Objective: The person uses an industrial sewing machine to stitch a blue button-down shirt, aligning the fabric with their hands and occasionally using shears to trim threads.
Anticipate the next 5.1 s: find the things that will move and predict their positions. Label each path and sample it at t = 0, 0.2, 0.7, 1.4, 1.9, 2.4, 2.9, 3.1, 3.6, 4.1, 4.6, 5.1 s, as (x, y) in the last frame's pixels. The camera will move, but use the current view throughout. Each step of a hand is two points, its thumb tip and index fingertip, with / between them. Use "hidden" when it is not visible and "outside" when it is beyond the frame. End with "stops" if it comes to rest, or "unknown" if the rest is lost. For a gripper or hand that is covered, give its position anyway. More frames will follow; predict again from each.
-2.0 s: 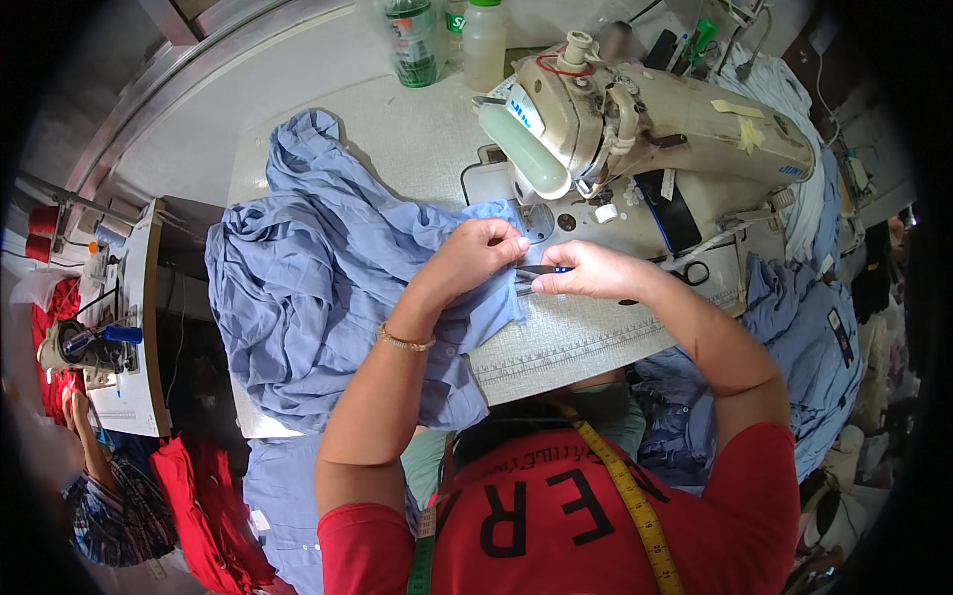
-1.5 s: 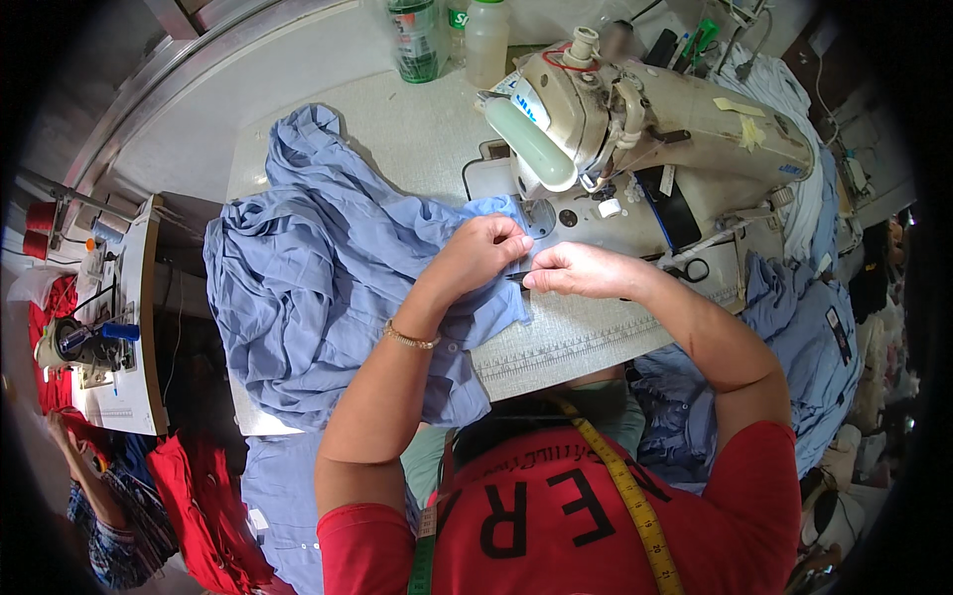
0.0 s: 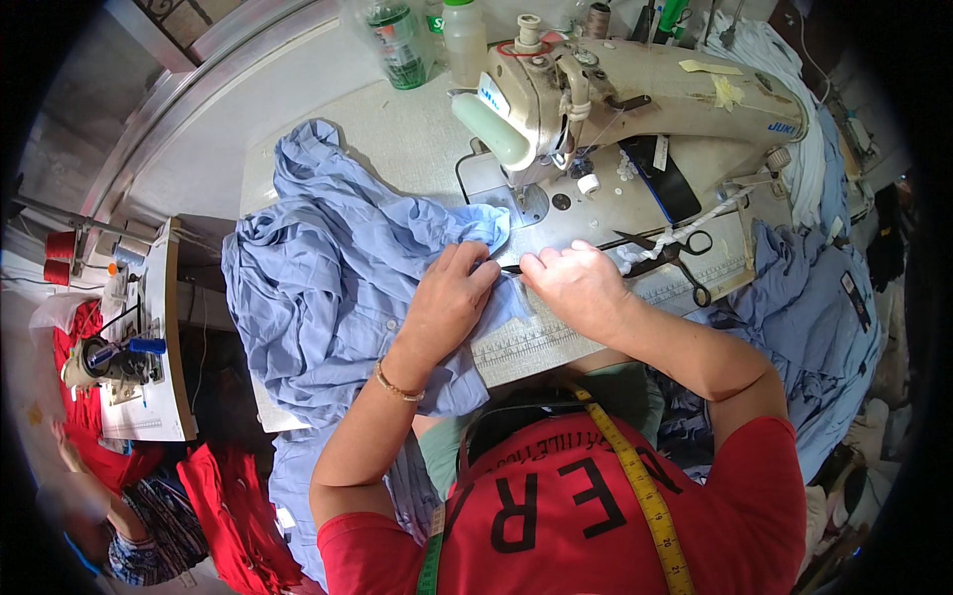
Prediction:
small black thread snips: (518, 269) (548, 255) (534, 257) (532, 265) (547, 284) (543, 285) (555, 258) (572, 257) (563, 279) (540, 291) (539, 285) (541, 299)
left hand: (489, 283)/(495, 270) (499, 304)/(503, 272) (521, 386)/(516, 350) (530, 365)/(528, 333) (532, 366)/(531, 336) (533, 364)/(532, 333) (513, 323)/(518, 303) (521, 284)/(519, 273) (517, 276)/(511, 272) (516, 266)/(508, 267) (522, 270)/(514, 270) (519, 256)/(508, 261)
right hand: (541, 282)/(537, 272) (550, 272)/(562, 255) (520, 269)/(519, 246) (529, 275)/(526, 253) (545, 301)/(546, 275) (544, 301)/(547, 277) (542, 278)/(545, 257) (555, 275)/(563, 253) (553, 301)/(558, 269) (538, 310)/(554, 294) (536, 298)/(553, 286) (541, 311)/(556, 300)

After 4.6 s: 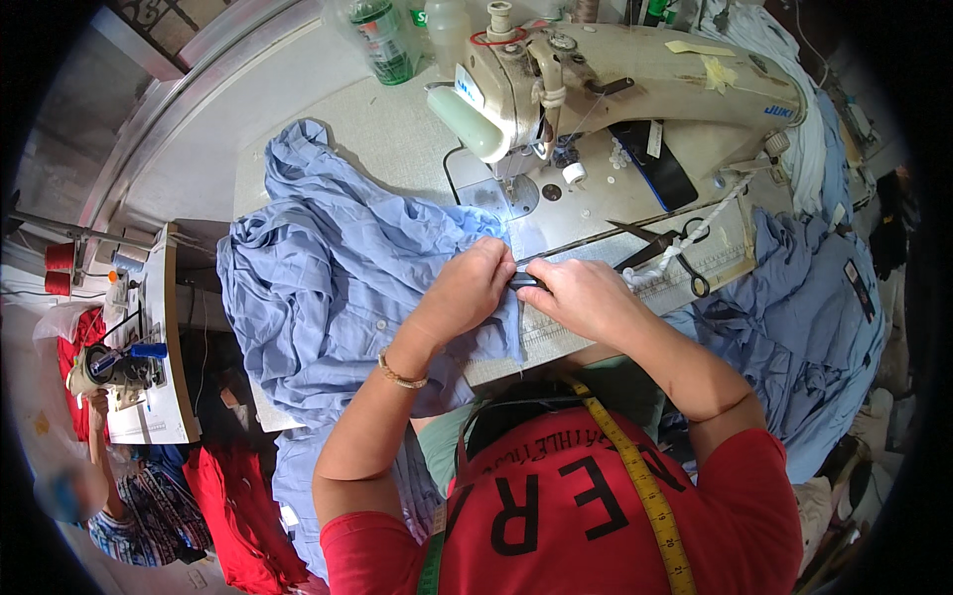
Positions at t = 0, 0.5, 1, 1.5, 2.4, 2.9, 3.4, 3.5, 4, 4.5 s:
small black thread snips: (529, 281) (531, 295) (528, 246) (519, 238) (531, 269) (534, 268) (529, 282) (520, 292) (532, 283) (520, 293)
left hand: (510, 266)/(502, 266) (506, 251)/(496, 257) (494, 256)/(500, 262) (468, 267)/(466, 267) (488, 289)/(476, 267) (489, 281)/(471, 258) (508, 303)/(510, 279) (502, 301)/(502, 281) (479, 275)/(487, 287) (486, 278)/(490, 287)
right hand: (525, 295)/(543, 281) (530, 308)/(546, 296) (515, 268)/(509, 227) (506, 264)/(489, 237) (509, 284)/(505, 266) (514, 281)/(518, 266) (510, 288)/(518, 271) (505, 297)/(510, 275) (515, 306)/(520, 272) (518, 309)/(534, 293)

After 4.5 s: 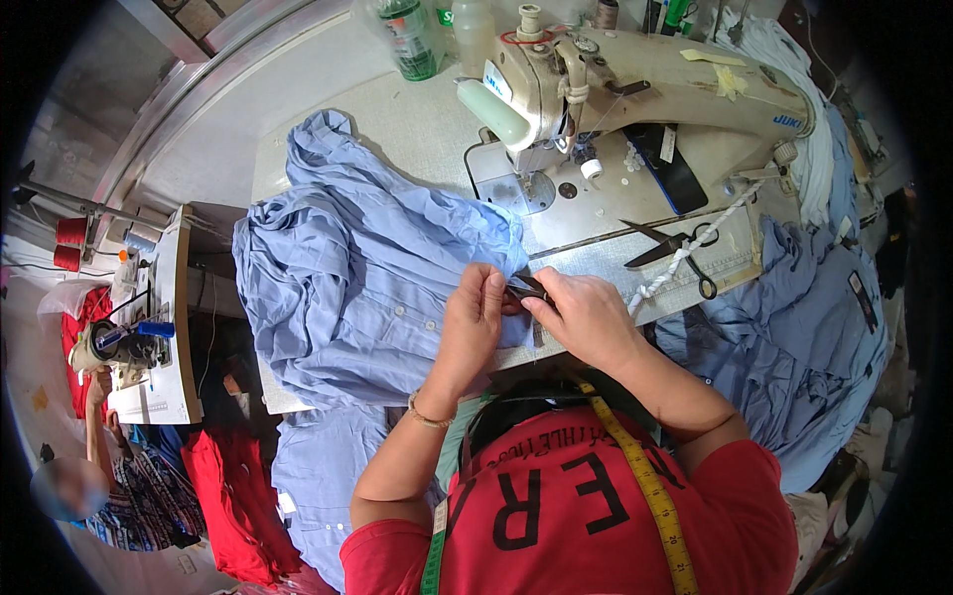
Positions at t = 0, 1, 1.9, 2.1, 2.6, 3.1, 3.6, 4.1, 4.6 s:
small black thread snips: (532, 289) (529, 283) (571, 254) (593, 254) (579, 285) (549, 290) (583, 257) (545, 266) (588, 250)
left hand: (499, 272)/(502, 282) (515, 283)/(511, 286) (531, 310)/(518, 298) (541, 310)/(524, 289) (523, 282)/(527, 277) (521, 285)/(527, 280) (572, 368)/(567, 358) (542, 356)/(539, 332) (582, 349)/(579, 317)
right hand: (529, 304)/(545, 289) (532, 296)/(548, 291) (556, 263)/(551, 235) (568, 264)/(566, 237) (548, 307)/(552, 263) (548, 303)/(562, 290) (568, 270)/(587, 257) (532, 274)/(526, 249) (557, 258)/(541, 227)

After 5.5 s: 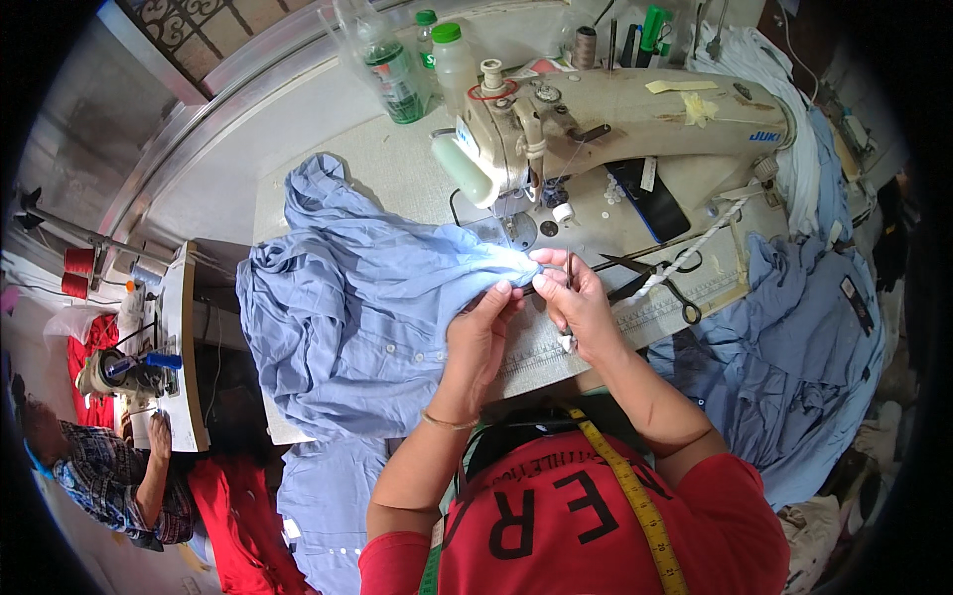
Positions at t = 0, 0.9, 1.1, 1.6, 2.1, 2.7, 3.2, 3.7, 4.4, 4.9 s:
small black thread snips: (570, 283) (547, 295) (547, 295) (547, 294) (546, 295) (545, 294) (545, 294) (545, 294) (541, 297) (534, 297)
right hand: (536, 280)/(534, 260) (530, 306)/(538, 289) (529, 306)/(537, 289) (531, 306)/(539, 290) (531, 307)/(538, 290) stops

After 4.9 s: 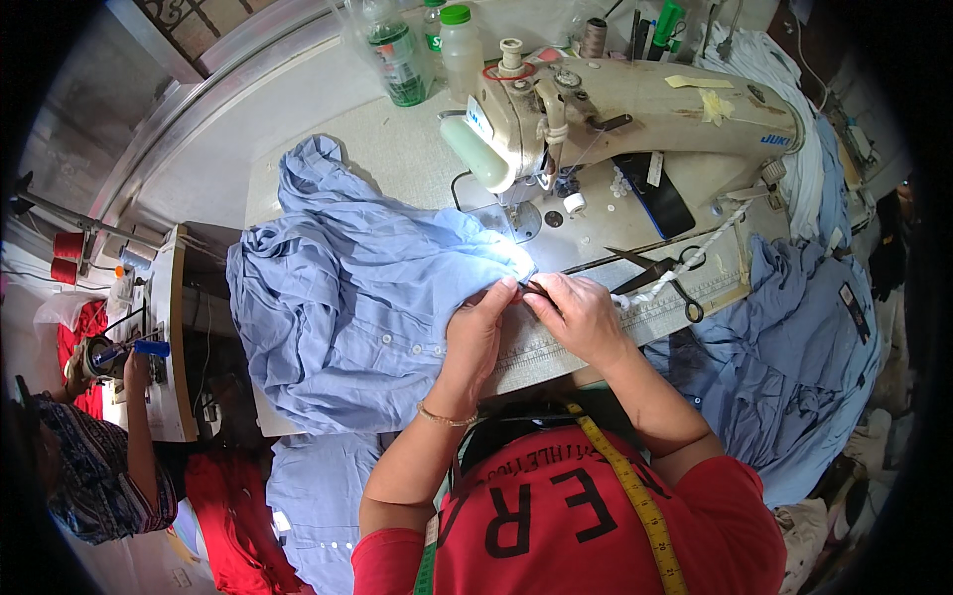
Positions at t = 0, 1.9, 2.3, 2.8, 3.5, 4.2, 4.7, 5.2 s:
small black thread snips: (538, 289) (548, 297) (568, 285) (552, 300) stops
left hand: (507, 280)/(509, 273) (522, 300)/(517, 285) (519, 295)/(519, 284) (520, 300)/(519, 289) (518, 300)/(515, 286) (514, 301)/(518, 287) stops
right hand: (528, 299)/(535, 281) (532, 294)/(535, 279) (540, 288)/(544, 282) (535, 308)/(544, 298) unknown

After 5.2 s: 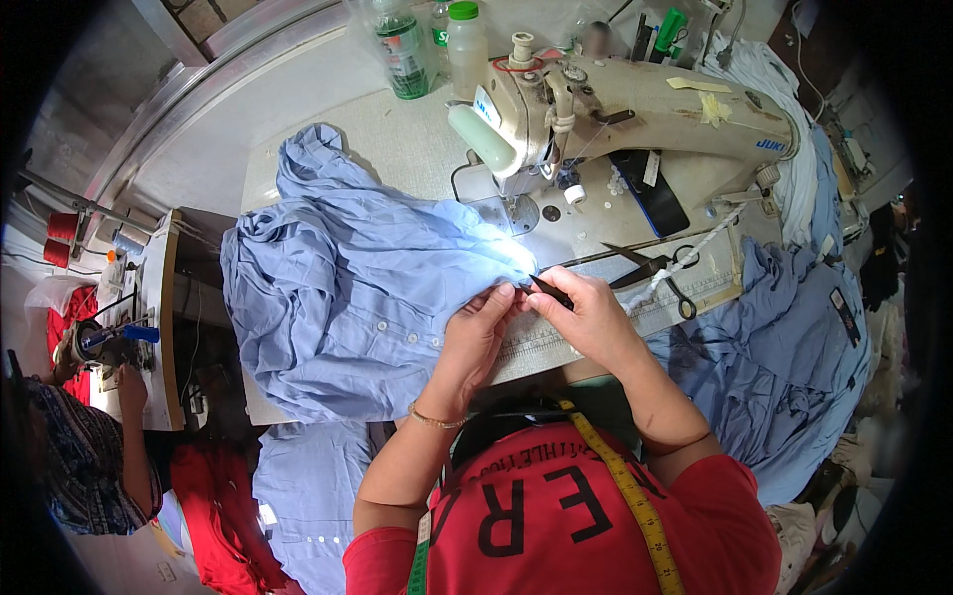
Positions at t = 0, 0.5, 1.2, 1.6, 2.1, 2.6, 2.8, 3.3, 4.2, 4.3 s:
small black thread snips: (549, 290) (548, 287) (548, 288) (545, 290) (535, 289) (525, 286) (524, 286) (523, 285) (525, 284) (536, 286)

